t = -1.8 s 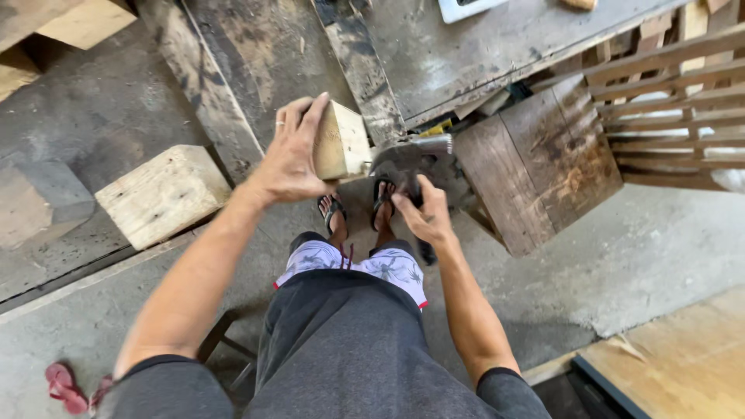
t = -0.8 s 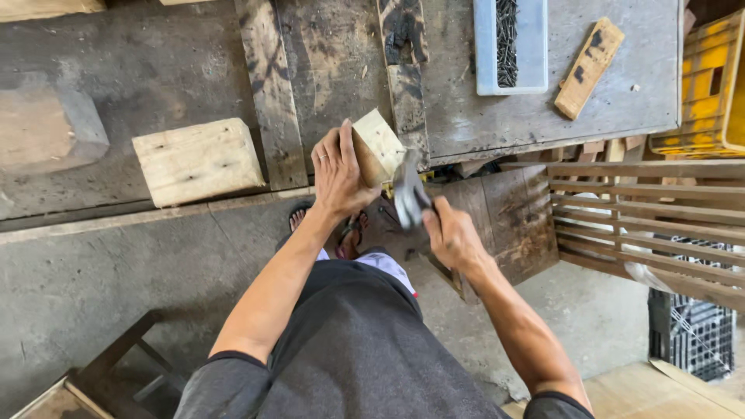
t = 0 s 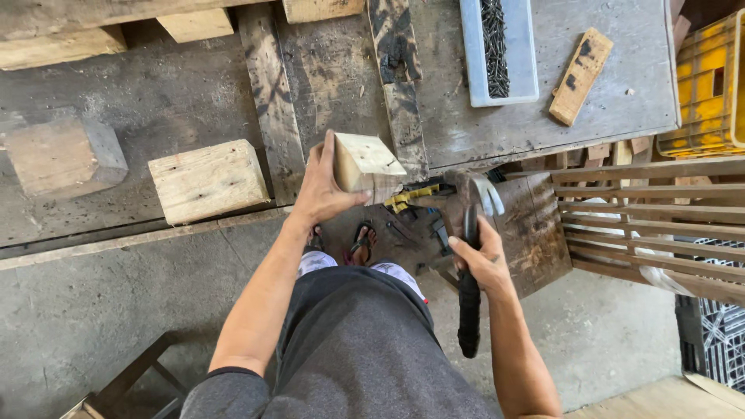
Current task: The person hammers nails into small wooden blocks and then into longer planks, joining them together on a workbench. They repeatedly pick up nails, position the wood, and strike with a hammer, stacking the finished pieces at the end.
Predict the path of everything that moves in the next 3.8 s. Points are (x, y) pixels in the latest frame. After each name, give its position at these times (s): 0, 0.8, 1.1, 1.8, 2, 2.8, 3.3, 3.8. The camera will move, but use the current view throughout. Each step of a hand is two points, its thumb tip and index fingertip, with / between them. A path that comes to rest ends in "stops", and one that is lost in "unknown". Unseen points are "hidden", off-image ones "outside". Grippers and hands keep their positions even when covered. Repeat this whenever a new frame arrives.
claw hammer with black handle: (470, 250) (471, 188) (450, 204) (474, 205) (482, 216) (362, 265) (323, 254) (299, 246)
small pale wooden block: (367, 166) (356, 146) (351, 153) (344, 147) (368, 175) (267, 300) (265, 281) (268, 281)
left hand: (365, 198)/(327, 132) (345, 175)/(346, 105) (341, 182)/(360, 128) (335, 182)/(356, 125) (382, 214)/(331, 175) (279, 285)/(250, 314) (280, 270)/(241, 294) (282, 273)/(249, 296)
right hand: (455, 237)/(459, 227) (468, 214)/(477, 174) (445, 206)/(447, 165) (470, 212)/(478, 178) (469, 230)/(470, 204) (355, 273)/(349, 263) (316, 258)/(308, 246) (294, 251)/(284, 240)

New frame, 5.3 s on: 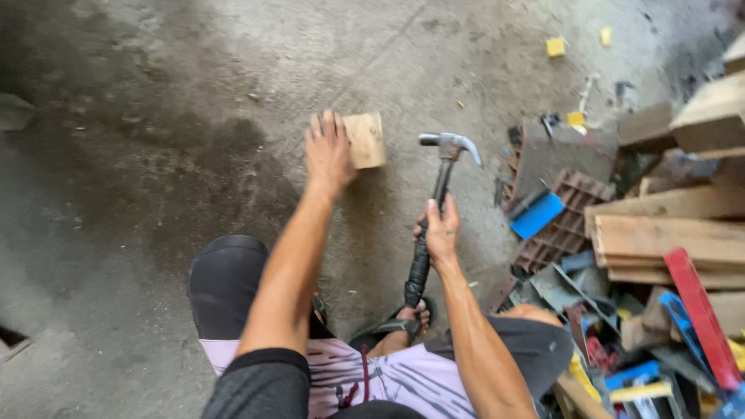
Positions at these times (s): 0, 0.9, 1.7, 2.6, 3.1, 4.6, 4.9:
claw hammer with black handle: (433, 212) (400, 192) (482, 206) (459, 182) (488, 188) (435, 180) (429, 153)
small pale wooden block: (361, 141) (366, 129) (373, 131) (371, 125) (372, 133) stops
left hand: (354, 163)/(343, 103) (376, 155)/(327, 101) (371, 163)/(341, 95) (357, 130)/(359, 74) (356, 152)/(357, 87) (354, 137)/(372, 82) (351, 140)/(369, 89)
right hand: (429, 195)/(430, 196) (396, 180)/(397, 174) (444, 203)/(449, 193) (439, 190)/(439, 183) (465, 205)/(460, 191) (434, 189)/(442, 181) (431, 172)/(444, 167)

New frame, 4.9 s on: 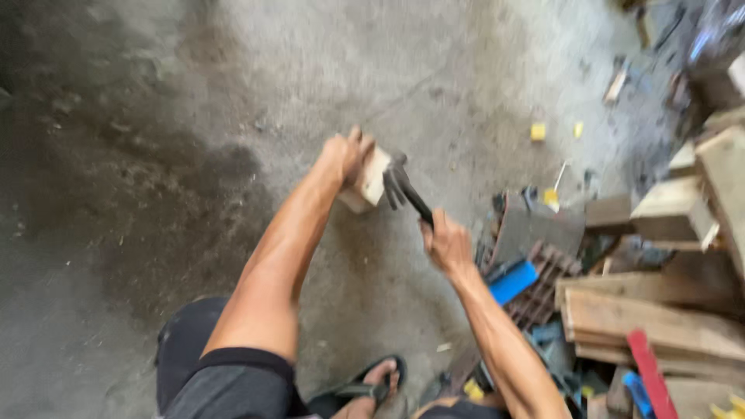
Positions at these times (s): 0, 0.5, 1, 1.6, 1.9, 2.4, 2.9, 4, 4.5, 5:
claw hammer with black handle: (419, 206) (419, 224) (414, 248) (427, 247) (535, 327) (516, 376) outside hidden hidden hidden
small pale wooden block: (368, 178) (372, 181) (378, 185) (385, 188) (386, 189) (401, 220) hidden outside hidden hidden
left hand: (344, 182)/(368, 136) (358, 187)/(376, 140) (357, 201)/(369, 141) (367, 177)/(378, 123) (368, 203)/(381, 140) (389, 243)/(372, 158) outside outside outside outside
right hand: (419, 224)/(432, 221) (415, 235)/(424, 231) (402, 242)/(408, 244) (424, 225)/(418, 237) (445, 279)/(449, 263) (487, 321)/(480, 335) outside outside outside outside

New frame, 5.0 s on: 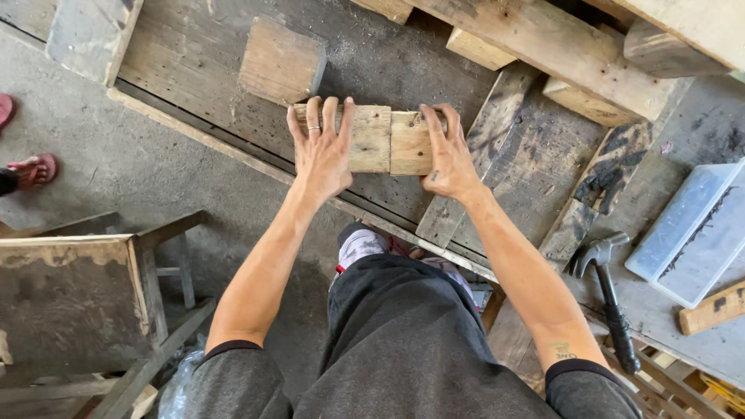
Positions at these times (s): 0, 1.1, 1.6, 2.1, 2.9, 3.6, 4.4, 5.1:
small pale wooden block: (413, 143) (529, 255) stops
larger pale wooden block: (349, 137) (408, 201) stops
long reddish wooden plank: (455, 191) (455, 191) (455, 191) (455, 191) (506, 156) (431, 259) (384, 237) (548, 137)
left hand: (338, 167)/(347, 99) (385, 223)/(389, 150) (391, 293)/(393, 255) (393, 291)/(385, 281) (419, 303)/(412, 290) (382, 301)/(385, 294) (395, 263)/(392, 242) (416, 211)/(341, 168)
right hand: (430, 173)/(424, 105) (494, 291)/(563, 254) (462, 290)/(469, 277) (442, 266)/(446, 252) (470, 170)/(479, 169) (482, 315)/(477, 305) (511, 319)/(509, 274) (644, 225)/(638, 193)

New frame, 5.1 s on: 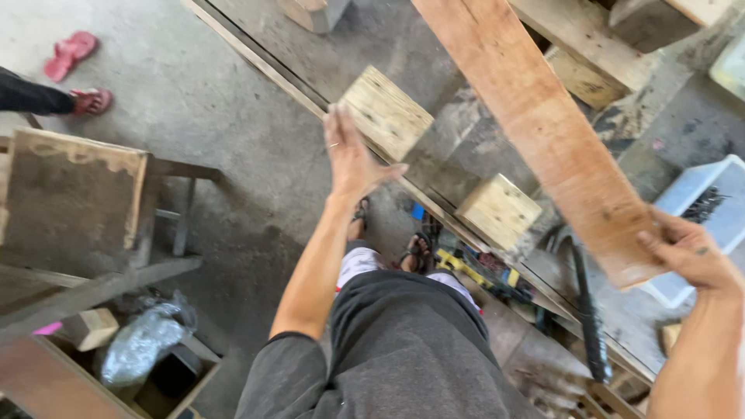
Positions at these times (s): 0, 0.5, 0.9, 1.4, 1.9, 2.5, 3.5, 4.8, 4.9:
small pale wooden block: (498, 212) (498, 212) (419, 122) (398, 125) stops
larger pale wooden block: (385, 113) (390, 112) (319, 82) (476, 189) (494, 201) (480, 206) stops
weathered gray-brown wooden block: (314, 12) (314, 12) (314, 12) (314, 12) (314, 12) (314, 12) outside (338, 39) (339, 38)
long reddish wooden plank: (541, 126) (513, 110) (513, 110) (513, 110) (500, 106) (486, 146) (423, 103) (442, 86) (436, 86)
left hand: (403, 170)/(340, 107) (402, 172)/(374, 113) (321, 135)/(279, 87) (465, 261)/(458, 203) (471, 252)/(478, 224) (329, 100)/(322, 85) (331, 25)/outside (324, 79)/outside (344, 87)/(300, 3)
right hand: (631, 234)/(630, 205) (493, 267)/(530, 194) (408, 175)/(433, 112) (550, 258)/(594, 238) (548, 228)/(591, 197) (546, 251)/(562, 201) (483, 209)/(505, 171) (498, 207)/(547, 165) (498, 207)/(542, 166)

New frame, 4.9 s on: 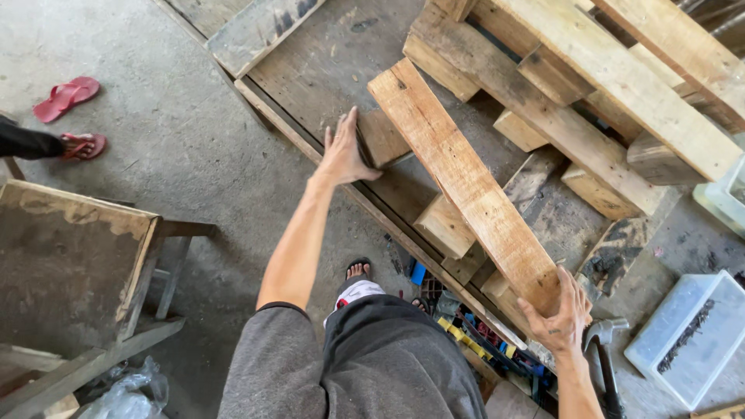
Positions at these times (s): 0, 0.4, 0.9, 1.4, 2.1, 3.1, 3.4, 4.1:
weathered gray-brown wooden block: (382, 137) (353, 135) (350, 121) (353, 138) (354, 114) (336, 152) stops
long reddish wooden plank: (469, 190) (464, 205) (467, 202) (491, 179) (476, 189) (444, 210) (435, 208) (446, 210)
left hand: (380, 178)/(350, 105) (364, 168)/(325, 107) (365, 170)/(314, 112) (352, 114)/(316, 104) (335, 96)/(335, 94) (359, 177)/(325, 114) (339, 171)/(307, 118) (335, 123)/(328, 103)
right hand: (521, 301)/(562, 269) (514, 300)/(538, 270) (517, 299)/(555, 268) (526, 299)/(571, 277) (520, 302)/(561, 277) (526, 349)/(594, 312) (520, 347)/(577, 336) (564, 317)/(580, 317)

